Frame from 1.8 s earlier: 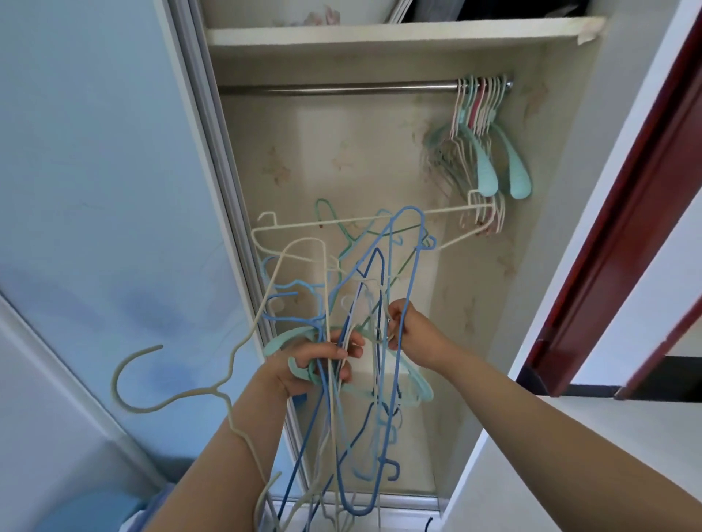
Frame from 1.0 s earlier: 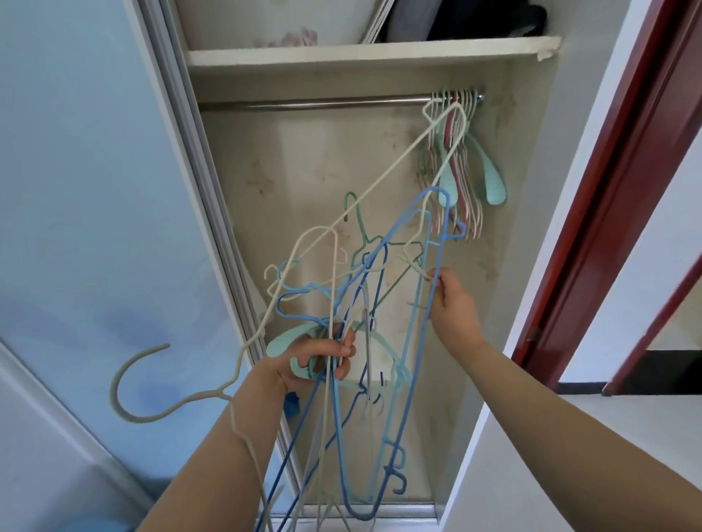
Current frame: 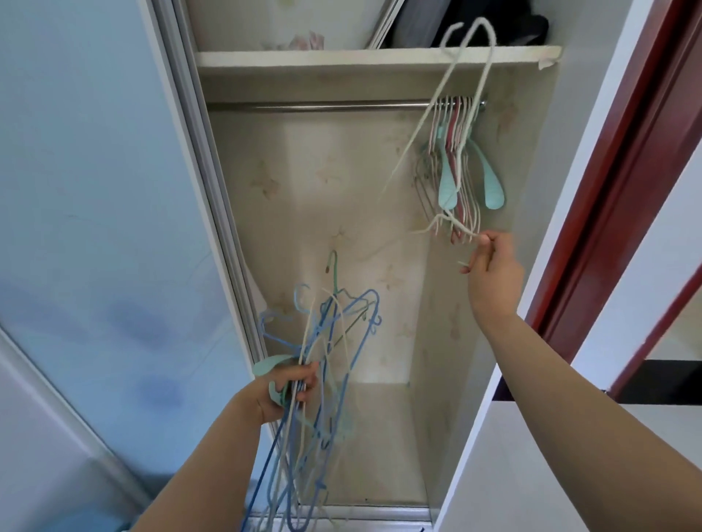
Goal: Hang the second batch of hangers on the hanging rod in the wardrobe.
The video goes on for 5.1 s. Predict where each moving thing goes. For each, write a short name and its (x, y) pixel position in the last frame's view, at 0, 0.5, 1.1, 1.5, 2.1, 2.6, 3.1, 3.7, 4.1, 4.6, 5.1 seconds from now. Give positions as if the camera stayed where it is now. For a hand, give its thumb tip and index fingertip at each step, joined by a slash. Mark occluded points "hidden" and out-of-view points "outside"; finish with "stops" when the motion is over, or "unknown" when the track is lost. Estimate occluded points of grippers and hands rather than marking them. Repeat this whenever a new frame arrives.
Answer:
bunch of blue, cream and green hangers: (313, 389) (306, 388) (337, 383) (354, 387) (363, 363) (360, 340) (343, 299) (330, 283) (326, 272) (328, 278) (331, 295)
cream hanger with small hooks: (422, 176) (400, 323) (355, 403) (372, 424) (386, 391) (389, 357) (383, 295) (378, 166) (400, 167) (402, 177) (402, 177)
cream hanger with large hook: (302, 389) (307, 371) hidden hidden hidden (371, 333) (358, 298) (343, 285) (342, 278) (337, 271) (364, 261)
blue plastic hanger: (327, 384) (321, 377) (353, 367) (368, 372) (365, 339) (351, 306) (338, 275) (333, 257) (332, 250) (326, 255) (333, 255)
dark blue wire hanger: (291, 422) (299, 426) (322, 421) (343, 420) (362, 397) (362, 359) (352, 327) (337, 317) (330, 305) (337, 309) (348, 324)
green wire hanger: (338, 313) (290, 311) (355, 298) (339, 288) (327, 282) (318, 256) (296, 232) (293, 206) (286, 201) (277, 210) (275, 229)
wide mint plastic hanger: (296, 384) (293, 382) (329, 367) (337, 371) (345, 346) (336, 318) (321, 283) (318, 268) (309, 261) (306, 269) (315, 283)
left hand: (321, 368)/(314, 373) (309, 357)/(310, 355) (346, 349)/(348, 358) (359, 351)/(366, 341) (356, 329)/(358, 329) (355, 294)/(351, 299) (338, 264)/(337, 265) (333, 245)/(326, 249) (324, 239)/(323, 242) (320, 252)/(318, 249) (323, 251)/(323, 257)
right hand: (485, 237)/(475, 241) (440, 294)/(441, 292) (393, 320)/(390, 318) (349, 309)/(348, 300) (356, 316)/(364, 323) (373, 334)/(396, 329) (406, 329)/(408, 346) (409, 187)/(404, 208) (424, 181)/(416, 195) (367, 296)/(368, 326) (409, 295)/(399, 299)

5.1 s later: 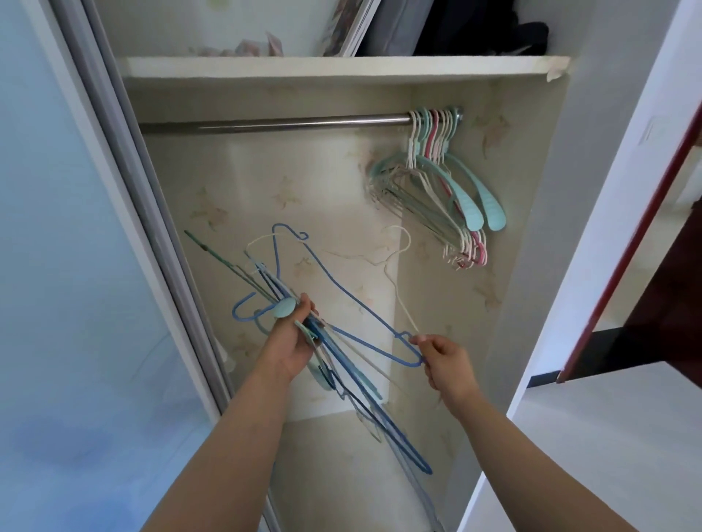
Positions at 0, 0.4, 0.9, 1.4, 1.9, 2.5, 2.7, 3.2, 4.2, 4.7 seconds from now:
bunch of blue, cream and green hangers: (329, 351) (335, 353) (322, 362) (320, 339) (312, 315) (330, 312) (336, 314) (324, 308) (325, 303) (329, 305)
cream hanger with large hook: (367, 307) (368, 298) (383, 273) (381, 202) (405, 208) (391, 204) (391, 204) (391, 204) hidden hidden
blue plastic hanger: (324, 302) (324, 325) (324, 340) (325, 319) (324, 290) (342, 276) (355, 254) (364, 227) (403, 210) (403, 210)
light blue plastic hanger: hidden hidden hidden hidden (317, 294) (335, 298) (341, 299) (327, 308) (328, 302) (344, 282)
dark blue wire hanger: (356, 384) (357, 380) (336, 400) (328, 370) (309, 359) (334, 355) (346, 352) (326, 336) (330, 341) (337, 344)
green wire hanger: (247, 280) (253, 286) (257, 281) (266, 255) (284, 232) (296, 236) (294, 240) (294, 236) (292, 229) (288, 225)
wide mint plastic hanger: (307, 340) (305, 338) (300, 346) (300, 319) (299, 305) (313, 296) (319, 294) (310, 294) stops
left hand: (310, 298)/(312, 307) (308, 296)/(318, 309) (306, 311)/(307, 316) (317, 286)/(318, 293) (313, 269)/(312, 279) (329, 260)/(330, 273) (339, 263)/(341, 276) (328, 266)/(325, 272) (336, 268)/(340, 274) (334, 269)/(336, 275)
right hand: (419, 336)/(408, 343) (434, 337)/(423, 348) (445, 323)/(429, 333) (411, 215)/(404, 197) (424, 227)/(423, 205) (346, 338)/(377, 314) (361, 319)/(385, 297) (375, 245)/(376, 270) (343, 280)/(342, 310) (361, 320)/(362, 321)

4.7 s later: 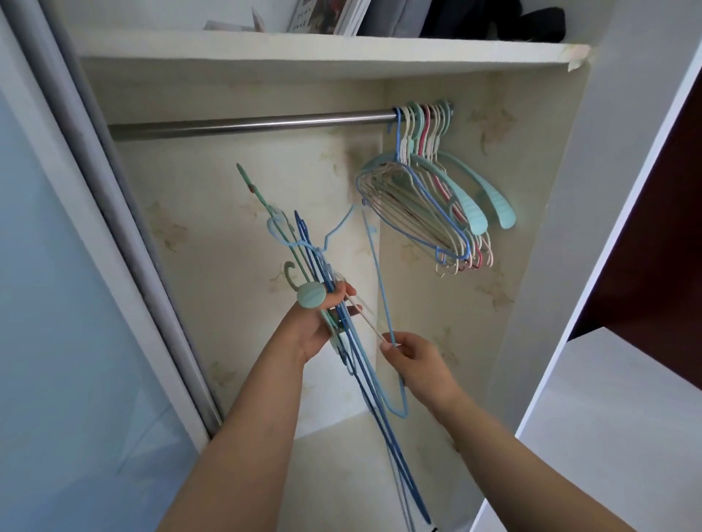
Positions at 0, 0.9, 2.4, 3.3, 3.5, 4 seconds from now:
bunch of blue, cream and green hangers: (346, 329) (336, 349) (323, 350) (326, 354) (320, 357) (316, 334)
light blue plastic hanger: (362, 302) (363, 302) (398, 216) stops
thin white hanger: (371, 327) (359, 371) (354, 356) (386, 377) (390, 355) (342, 243)
lavender wire hanger: (389, 450) (349, 434) (356, 434) (370, 431) (361, 409) (344, 385)
dark blue wire hanger: (362, 373) (354, 399) (330, 403) (321, 410) (331, 399) (327, 380)
green wire hanger: (287, 241) (294, 249) (286, 251) (299, 272) (276, 275) (279, 239)
wide mint plastic hanger: (324, 313) (326, 327) (311, 341) (320, 355) (304, 346) (306, 329)
left hand: (345, 286)/(350, 294) (352, 294)/(348, 306) (328, 298)/(328, 312) (316, 293)/(329, 298) (318, 294)/(329, 289) (320, 283)/(320, 295)
right hand: (381, 341)/(380, 341) (356, 368)/(386, 320) (412, 277)/(415, 302) (445, 412)/(463, 422) (455, 399)/(455, 396) (382, 321)/(375, 331)

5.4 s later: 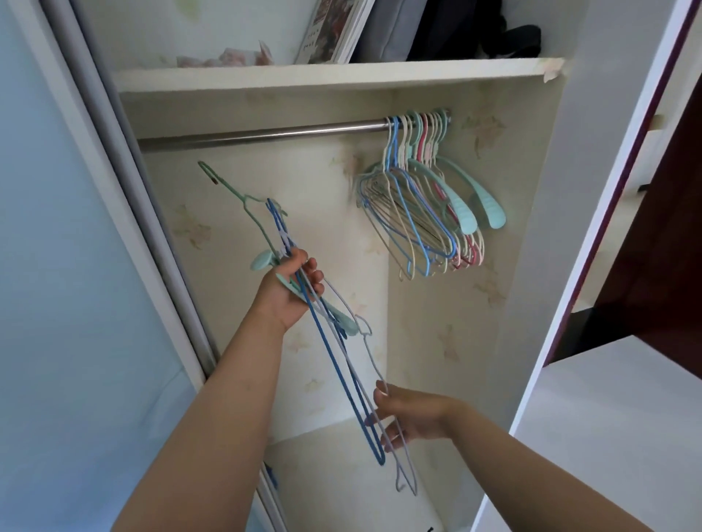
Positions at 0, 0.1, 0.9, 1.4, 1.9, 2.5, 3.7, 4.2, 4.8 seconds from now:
bunch of blue, cream and green hangers: (318, 307) (318, 313) (281, 332) (309, 313) (314, 309) (301, 296) (269, 295) (308, 308) hidden
lavender wire hanger: (364, 367) (366, 363) (359, 334) (361, 199) (390, 202) (397, 198) (397, 198) hidden hidden
dark blue wire hanger: (331, 340) (332, 338) (318, 340) (333, 346) (347, 343) (380, 342) (392, 204) (397, 212) (402, 219)
green wire hanger: (263, 225) (254, 225) (224, 290) (285, 229) (299, 242) (288, 242) (259, 255) (320, 261) (372, 331)
wide mint plastic hanger: (302, 291) (299, 293) (265, 333) (300, 308) (307, 315) (306, 313) (274, 328) (307, 341) (304, 382)
left hand: (305, 251)/(308, 259) (304, 253)/(304, 260) (276, 291)/(285, 293) (315, 277)/(323, 277) (316, 272)/(326, 269) (317, 273)/(334, 272) (289, 281)/(288, 299) (320, 299)/(323, 306) (331, 333)/(351, 365)
right hand: (368, 391)/(371, 392) (388, 382)/(379, 406) (393, 347)/(384, 355) (383, 206)/(377, 182) (401, 222)/(404, 203) (355, 378)/(363, 391) (387, 223)/(378, 200) (398, 226)/(396, 209) (395, 316)/(401, 322)

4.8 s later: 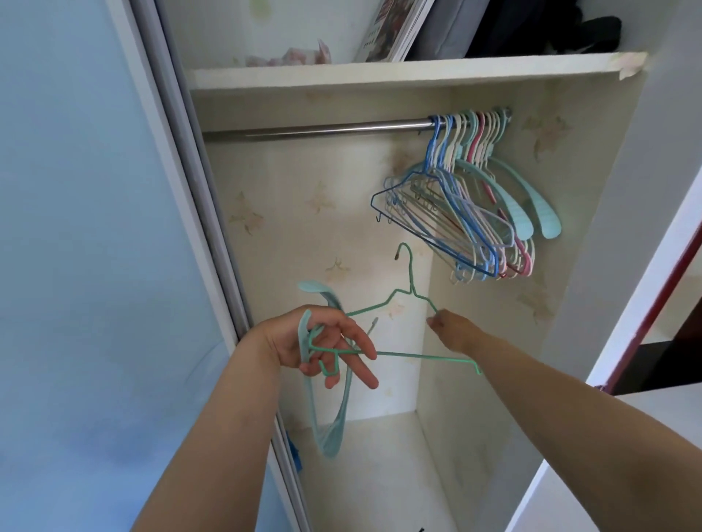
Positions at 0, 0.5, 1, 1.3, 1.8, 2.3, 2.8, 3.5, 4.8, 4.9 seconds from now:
green wire hanger: (400, 329) (435, 337) (420, 360) (377, 281) (401, 206) (409, 216) stops
wide mint plastic hanger: (327, 367) (299, 324) (300, 324) (310, 314) (313, 272) (338, 272) (361, 304) (379, 294) (426, 192) (428, 200)
left hand: (358, 325)/(374, 358) (324, 299)/(336, 315) (322, 319)/(332, 321) (345, 298)/(346, 316) (365, 269)/(358, 281) (364, 301)/(368, 303) (345, 236)/(330, 225) (322, 238)/(332, 253) (402, 289)/(401, 292) (431, 318)/(432, 320)
right hand: (428, 318)/(434, 325) (488, 342)/(501, 363) (462, 377)/(457, 367) (416, 286)/(403, 260) (417, 202)/(413, 178) (337, 298)/(360, 290) (410, 299)/(435, 322) (413, 339)/(437, 345) (433, 249)/(434, 260) (455, 283)/(454, 291)

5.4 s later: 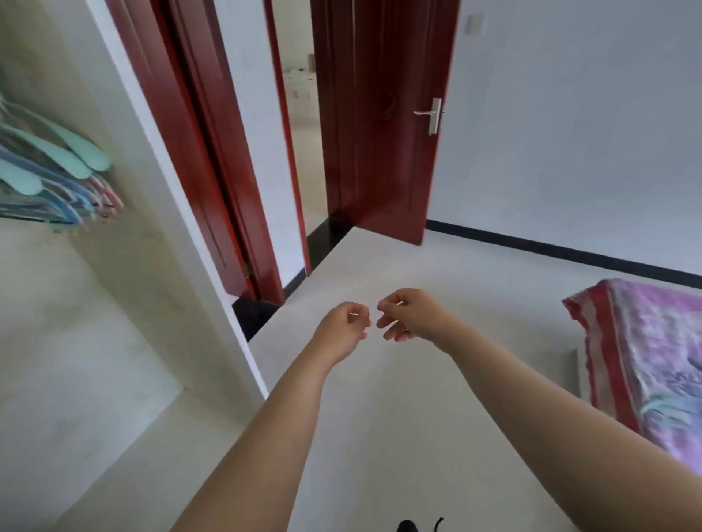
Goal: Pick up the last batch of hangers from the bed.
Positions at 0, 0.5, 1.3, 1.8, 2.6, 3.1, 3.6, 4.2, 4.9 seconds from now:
bunch of green, pink and white hangers: (675, 406) (675, 406) (675, 406) (675, 406) (675, 406) outside outside outside outside
left hand: (368, 305)/(371, 310) (605, 318)/(604, 325) outside outside outside outside outside outside outside
right hand: (381, 303)/(381, 312) (623, 335)/(617, 343) outside outside outside outside outside outside outside

